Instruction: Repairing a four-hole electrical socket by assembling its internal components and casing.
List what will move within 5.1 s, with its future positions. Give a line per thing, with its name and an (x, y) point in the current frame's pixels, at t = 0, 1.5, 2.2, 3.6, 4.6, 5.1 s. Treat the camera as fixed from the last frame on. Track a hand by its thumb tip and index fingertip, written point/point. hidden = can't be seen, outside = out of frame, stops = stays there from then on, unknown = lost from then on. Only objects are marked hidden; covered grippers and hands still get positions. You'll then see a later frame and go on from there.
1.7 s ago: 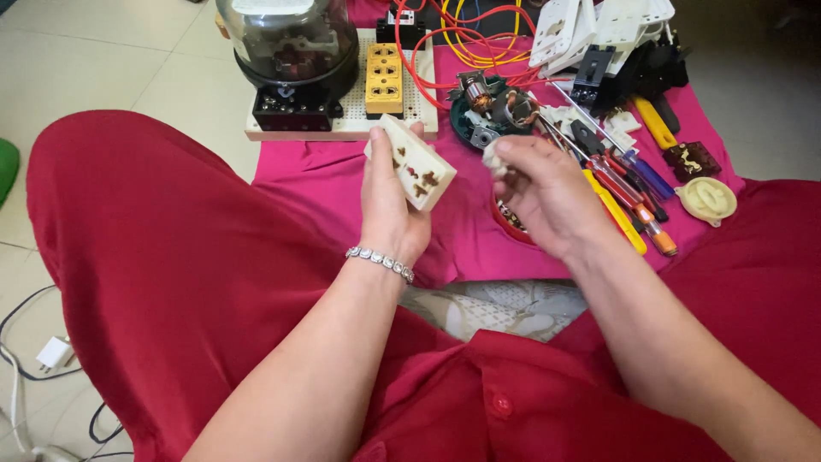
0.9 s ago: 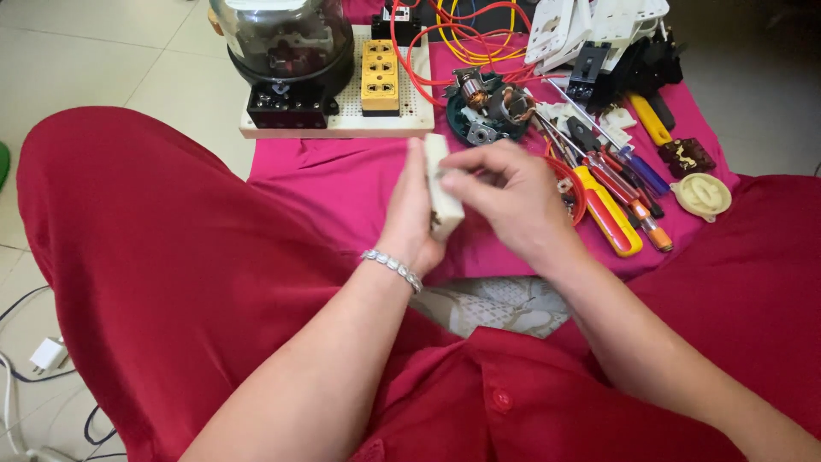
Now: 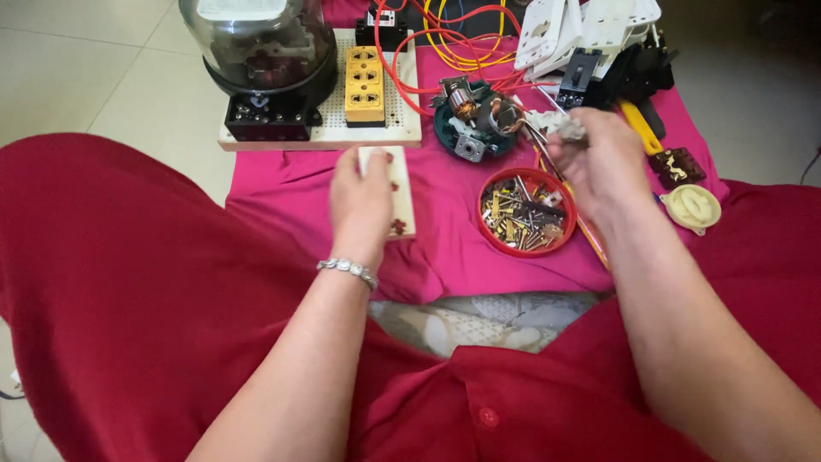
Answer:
cream socket strip with red holes: (387, 191) (343, 185) stops
white socket strip: (621, 17) (502, 69) (434, 143) (459, 217) stops
small crumpled white cloth: (562, 126) (552, 136) (528, 167) (470, 170) (460, 175) (475, 168)
left hand: (393, 153)/(375, 149) (408, 129)/(397, 103) (398, 137)/(398, 140) (448, 164)/(454, 160) (450, 162)/(453, 165) (463, 160)/(458, 164)
right hand: (580, 108)/(582, 109) (554, 119)/(533, 101) (531, 150)/(521, 142) (483, 169)/(476, 154) (467, 175)/(473, 171) (485, 159)/(483, 163)

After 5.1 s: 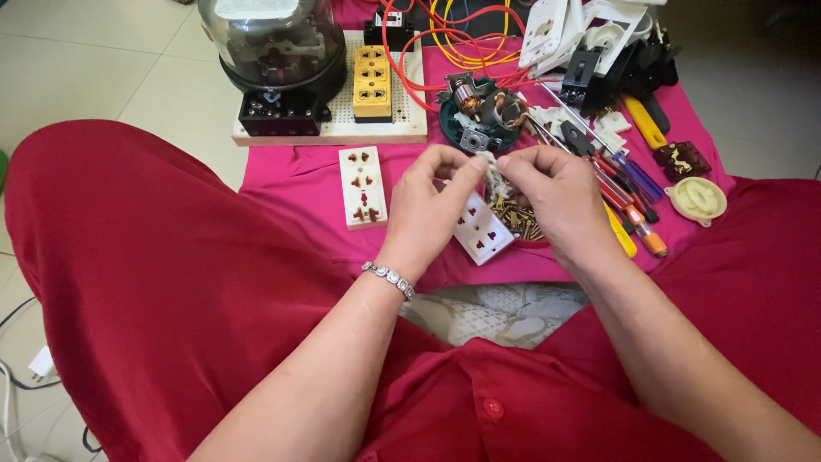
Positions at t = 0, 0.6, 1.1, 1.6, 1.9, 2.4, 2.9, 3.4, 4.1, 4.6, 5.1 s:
small crumpled white cloth: (493, 175) (496, 173) (484, 161) (481, 173) (471, 162) (478, 175) (485, 160) (501, 170) (490, 162) stops
left hand: (481, 166)/(474, 170) (475, 177)/(482, 176) (463, 167)/(465, 166) (469, 167)/(467, 172) (451, 150)/(452, 167) (467, 160)/(475, 172) (480, 170)/(479, 176) (489, 168)/(494, 173) (479, 170)/(479, 166) (470, 158)/(472, 165) (470, 157)/(474, 165)
right hand: (502, 166)/(500, 170) (513, 161)/(511, 165) (500, 163)/(496, 166) (494, 176)/(496, 174) (498, 174)/(499, 172) (492, 177)/(487, 178) (499, 167)/(498, 172) (510, 159)/(505, 163) (506, 157)/(501, 161) (504, 152)/(498, 170) (502, 149)/(494, 160)

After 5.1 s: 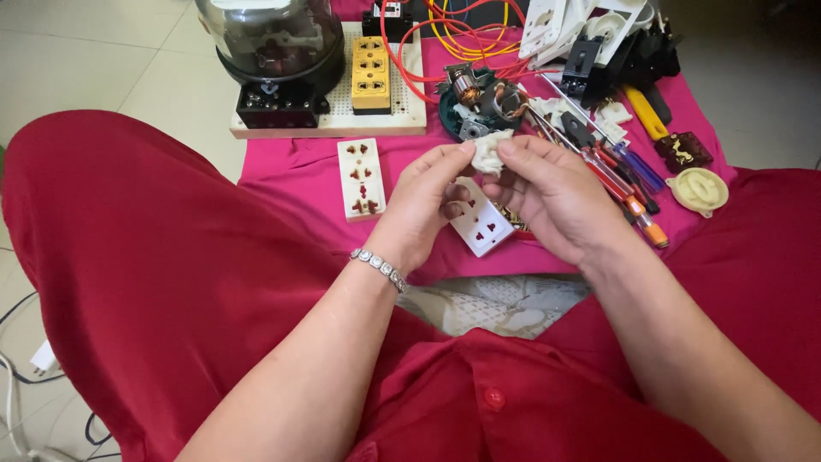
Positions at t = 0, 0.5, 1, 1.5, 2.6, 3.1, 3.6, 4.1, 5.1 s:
left hand: (470, 147)/(474, 156) (469, 149)/(471, 155) (467, 147)/(470, 152) (467, 145)/(473, 155) (483, 155)/(484, 162) (477, 141)/(483, 158) (479, 149)/(465, 143) (475, 150)/(468, 137) (464, 137)/(465, 154)
right hand: (502, 139)/(495, 150) (501, 150)/(497, 154) (489, 159)/(485, 164) (488, 160)/(485, 163) (496, 162)/(494, 163) (508, 147)/(504, 150) (498, 156)/(493, 156) (495, 150)/(487, 153) (485, 157)/(484, 156)

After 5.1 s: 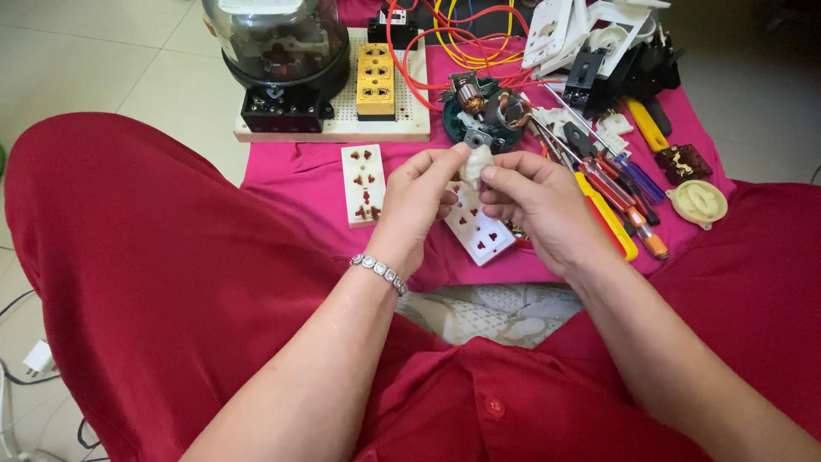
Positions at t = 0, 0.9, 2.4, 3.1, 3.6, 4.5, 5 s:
white socket strip: (476, 223) (476, 223) (503, 169) (497, 167) (496, 170) (489, 176) (468, 140)
small crumpled white cloth: (477, 166) (483, 168) (539, 128) (491, 154) (487, 153) (483, 149) (467, 174)
left hand: (464, 150)/(464, 165) (472, 153)/(465, 178) (494, 186)/(487, 157) (498, 197)/(491, 161) (484, 171)/(490, 160) (478, 159)/(489, 158) (422, 133)/(446, 139)
right hand: (484, 169)/(483, 167) (495, 166)/(481, 153) (543, 146)/(551, 126) (499, 161)/(499, 145) (496, 165)/(495, 150) (492, 161)/(492, 149) (469, 185)/(470, 173)

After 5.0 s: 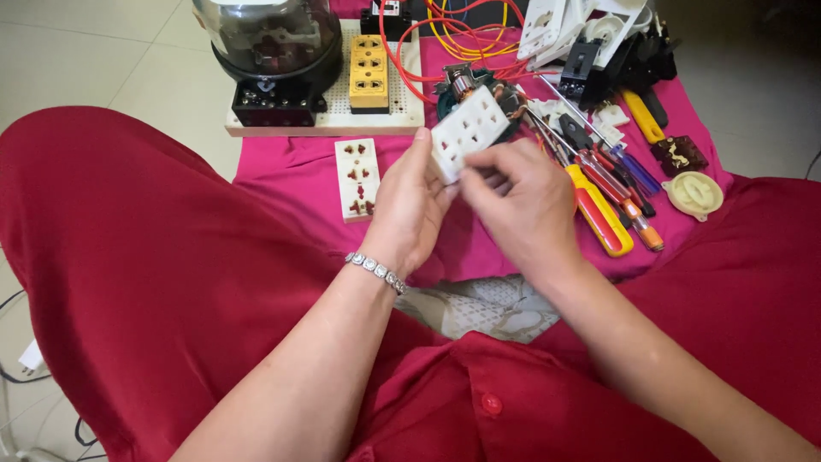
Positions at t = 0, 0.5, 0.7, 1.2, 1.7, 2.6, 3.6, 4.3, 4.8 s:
white socket strip: (466, 133) (466, 127) (473, 134) (463, 132) (468, 137) (464, 130) (484, 139) (464, 123) (466, 120)
small crumpled white cloth: (464, 168) (463, 172) (465, 169) (469, 161) (438, 159) (447, 166) (462, 146) (475, 151) (472, 145)
left hand: (419, 126)/(443, 133) (419, 124)/(444, 127) (424, 128)/(451, 132) (414, 126)/(441, 132) (417, 131)/(443, 141) (421, 128)/(448, 137) (448, 138)/(475, 152) (440, 130)/(464, 137) (448, 142)/(459, 128)
right hand: (467, 178)/(468, 166) (467, 180)/(469, 170) (495, 158)/(500, 150) (473, 171)/(475, 162) (451, 171)/(443, 155) (449, 178)/(448, 157) (467, 155)/(468, 140) (475, 161)/(479, 153) (475, 159)/(479, 146)

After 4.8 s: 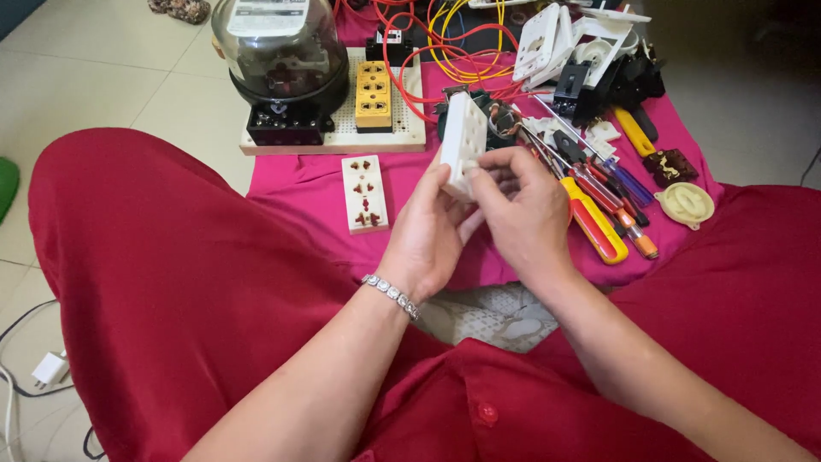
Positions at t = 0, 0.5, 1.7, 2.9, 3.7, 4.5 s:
white socket strip: (463, 144) (460, 147) (458, 173) (453, 181) (473, 183) (482, 187)
small crumpled white cloth: (470, 167) (458, 173) (471, 172) (480, 169) (484, 163) (504, 158)
left hand: (446, 165)/(457, 150) (438, 169)/(447, 151) (460, 160)/(459, 170) (462, 177)/(455, 186) (489, 206)/(477, 194) (484, 207)/(473, 208)
right hand: (472, 180)/(477, 168) (460, 186)/(465, 171) (474, 186)/(479, 172) (481, 180)/(486, 168) (488, 173)/(491, 160) (511, 164)/(512, 154)

